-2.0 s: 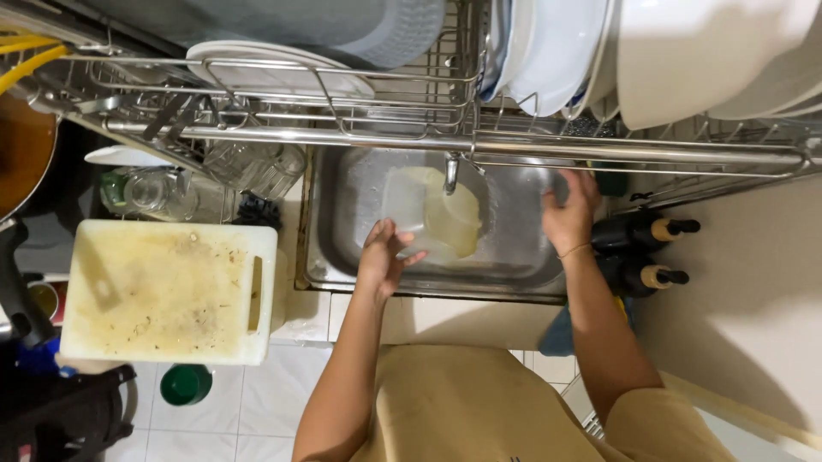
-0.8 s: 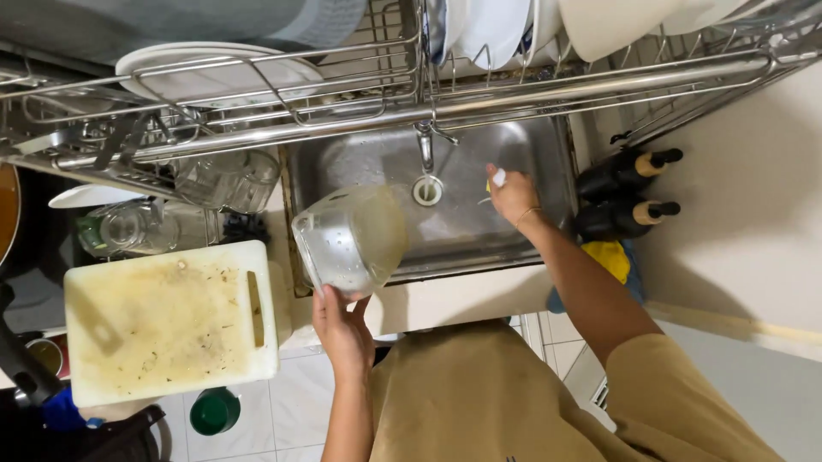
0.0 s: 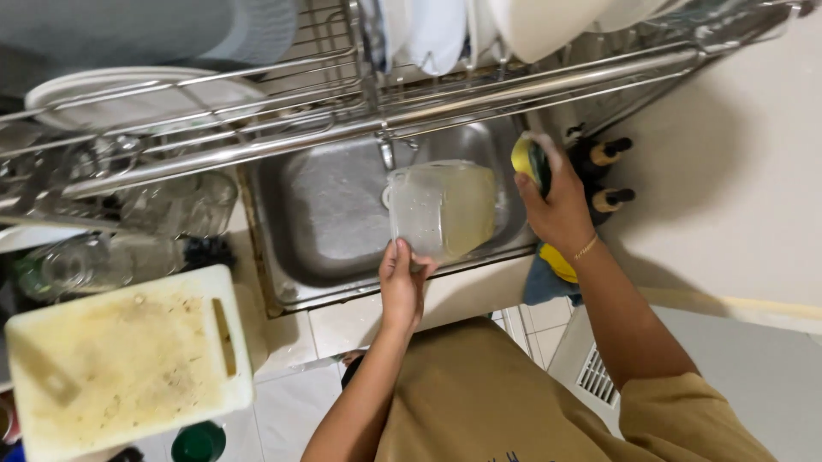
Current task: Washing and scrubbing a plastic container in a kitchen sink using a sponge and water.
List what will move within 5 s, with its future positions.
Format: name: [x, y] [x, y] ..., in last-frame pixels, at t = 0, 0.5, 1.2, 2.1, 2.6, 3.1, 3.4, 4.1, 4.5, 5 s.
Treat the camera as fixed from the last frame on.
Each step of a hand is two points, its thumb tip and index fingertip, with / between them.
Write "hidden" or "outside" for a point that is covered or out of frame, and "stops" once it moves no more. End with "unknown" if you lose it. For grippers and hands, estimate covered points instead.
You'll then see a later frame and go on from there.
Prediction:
translucent plastic container: [442, 213] [488, 181] [471, 201] [395, 245] [388, 247] [387, 251] [374, 252] [345, 257] stops
yellow and green sponge: [530, 163] [641, 147] [589, 198] [586, 141] [591, 143] [583, 148] [560, 158] [544, 174] [558, 172] [531, 182]
left hand: [400, 242]/[414, 246] [427, 218]/[443, 215] [412, 233]/[425, 238] [334, 281]/[352, 262] [331, 285]/[353, 266] [331, 290]/[352, 273] [319, 297]/[343, 277] [294, 313]/[324, 314] [287, 312]/[315, 313] [293, 306]/[312, 292]
right hand: [519, 172]/[532, 129] [637, 167]/[629, 131] [564, 206]/[593, 171] [588, 158]/[600, 152] [596, 162]/[606, 155] [587, 162]/[597, 153] [568, 173]/[575, 156] [559, 182]/[562, 172] [571, 180]/[580, 161] [548, 187]/[547, 176]

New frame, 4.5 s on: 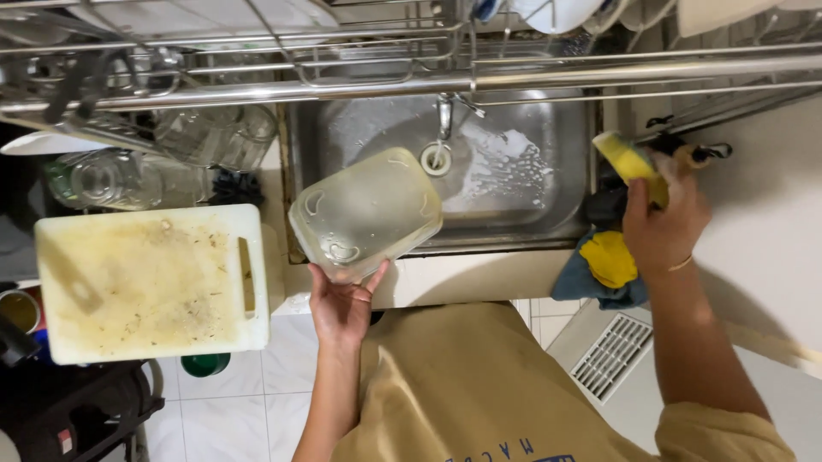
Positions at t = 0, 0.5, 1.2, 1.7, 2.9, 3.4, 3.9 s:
translucent plastic container: [366, 213] [370, 212] [368, 212] [357, 214] [350, 213] [333, 195] [345, 187]
yellow and green sponge: [629, 167] [593, 173] [632, 180] [637, 178] [499, 203] [368, 176] [338, 180]
left hand: [307, 264]/[335, 269] [315, 259]/[335, 246] [310, 260]/[330, 234] [299, 263]/[328, 239] [296, 268]/[320, 251] [324, 221]/[324, 218] [316, 213]/[325, 210]
right hand: [641, 178]/[658, 158] [611, 180]/[613, 169] [662, 184]/[649, 186] [677, 183]/[661, 178] [500, 178]/[515, 155] [347, 145]/[356, 164] [353, 196]/[332, 163]

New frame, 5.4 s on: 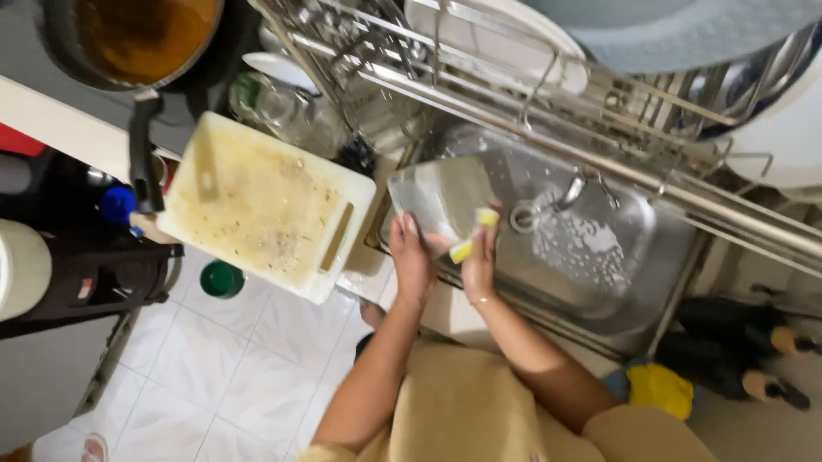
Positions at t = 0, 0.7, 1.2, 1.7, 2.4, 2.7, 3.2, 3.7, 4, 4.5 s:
translucent plastic container: [442, 203] [441, 211] [448, 225] [448, 218] [456, 220] [450, 215] [446, 218] [443, 219] [452, 226] [454, 191]
yellow and green sponge: [473, 236] [496, 214] [445, 202] [475, 174] [472, 198] [480, 245] [481, 186] [459, 175] [492, 204] [468, 244]
left hand: [400, 219]/[408, 219] [398, 236]/[409, 231] [410, 236]/[418, 237] [422, 221]/[429, 225] [436, 222]/[446, 230] [410, 225]/[425, 227] [420, 213]/[433, 220] [414, 216]/[428, 222] [399, 214]/[416, 216] [422, 215]/[438, 214]
right hand: [483, 229]/[498, 213] [494, 190]/[471, 189] [461, 209]/[439, 196] [482, 186]/[483, 174] [477, 210]/[475, 180] [492, 230]/[491, 211] [485, 208]/[482, 192] [470, 176]/[466, 171] [471, 185]/[471, 195] [500, 204]/[468, 203]

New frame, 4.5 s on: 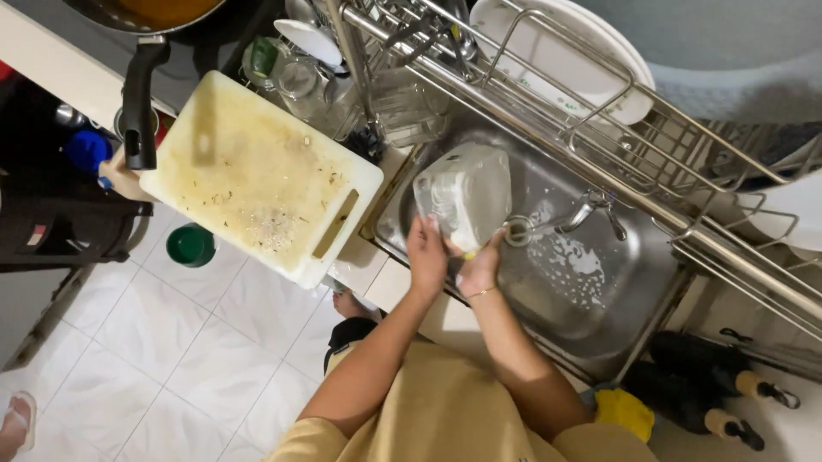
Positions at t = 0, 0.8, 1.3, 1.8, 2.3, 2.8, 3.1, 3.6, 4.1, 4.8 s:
translucent plastic container: [462, 196] [451, 205] [449, 224] [465, 211] [443, 217] [443, 217] [441, 218] [441, 218] [458, 218] [487, 227]
yellow and green sponge: [464, 252] [469, 231] [479, 185] [547, 238] [534, 215] [529, 229] [541, 235] [538, 233] [578, 239] [641, 272]
left hand: [427, 215]/[443, 217] [439, 210]/[450, 213] [440, 219]/[444, 217] [456, 209]/[459, 207] [432, 214]/[437, 213] [434, 213]/[438, 210] [432, 213]/[435, 209] [431, 210]/[436, 207] [441, 215]/[445, 212] [467, 222]/[476, 223]
right hand: [502, 217]/[469, 210] [464, 246]/[470, 211] [478, 188]/[467, 185] [564, 228]/[552, 221] [532, 206]/[534, 205] [549, 207]/[538, 211] [554, 218]/[555, 204] [552, 200]/[541, 224] [564, 231]/[570, 242] [679, 287]/[683, 293]

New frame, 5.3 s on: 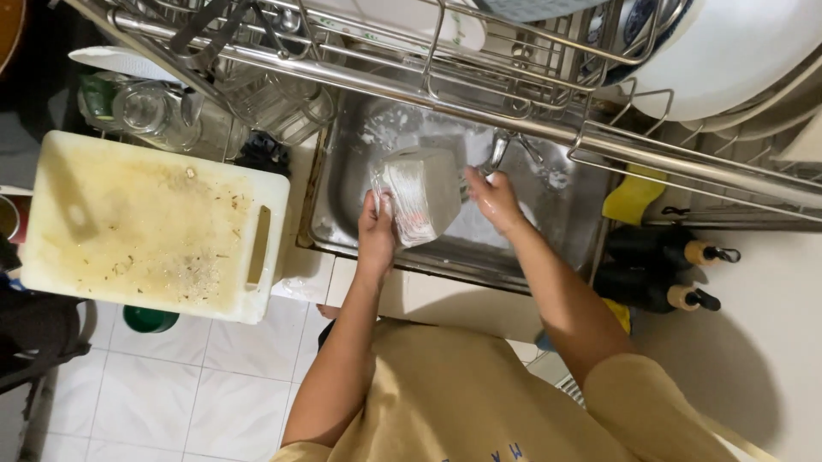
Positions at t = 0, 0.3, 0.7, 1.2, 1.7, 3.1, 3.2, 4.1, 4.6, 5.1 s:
translucent plastic container: [417, 195] [400, 192] [428, 192] [441, 192] [472, 179] [476, 187] [469, 185] [442, 183] [497, 191] [459, 177]
left hand: [384, 195]/[395, 192] [358, 191]/[371, 183] [371, 184]/[380, 172] [384, 197]/[386, 187] [461, 198]/[407, 153] [444, 170]/[399, 159] [440, 173]/[412, 164] [424, 215]/[379, 158] [453, 168]/[430, 178] [437, 174]/[399, 151]
right hand: [465, 168]/[467, 183] [446, 136]/[439, 149] [476, 165]/[466, 168] [482, 182]/[496, 167] [520, 178]/[532, 161] [505, 196]/[537, 171] [505, 194]/[532, 168] [510, 172]/[487, 167] [544, 179]/[554, 169] [527, 162]/[502, 183]

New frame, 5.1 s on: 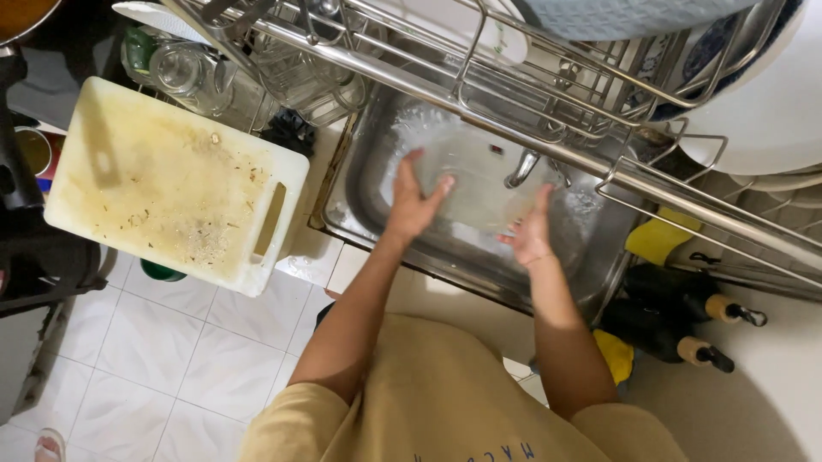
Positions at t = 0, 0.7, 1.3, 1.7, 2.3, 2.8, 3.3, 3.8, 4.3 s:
translucent plastic container: [480, 184] [456, 173] [441, 182] [436, 178] [447, 191] [440, 206] [421, 198] [416, 192] [422, 172]
yellow and green sponge: [661, 235] [661, 235] [661, 235] [661, 235] [661, 235] [567, 224] [460, 211] [423, 199] [431, 230]
left hand: [457, 178]/[423, 148] [416, 173]/[393, 162] [400, 165]/[385, 170] [418, 183]/[378, 164] [477, 205]/[461, 191] [435, 208]/[436, 179] [437, 211]/[443, 190] [433, 197]/[449, 189] [398, 179]/[424, 170]
right hand: [553, 180]/[525, 197] [516, 181]/[524, 163] [507, 181]/[502, 155] [490, 190]/[499, 165] [499, 200]/[494, 207] [631, 225]/[672, 196] [450, 205]/[458, 201] [437, 198]/[423, 184] [439, 246]/[431, 209]

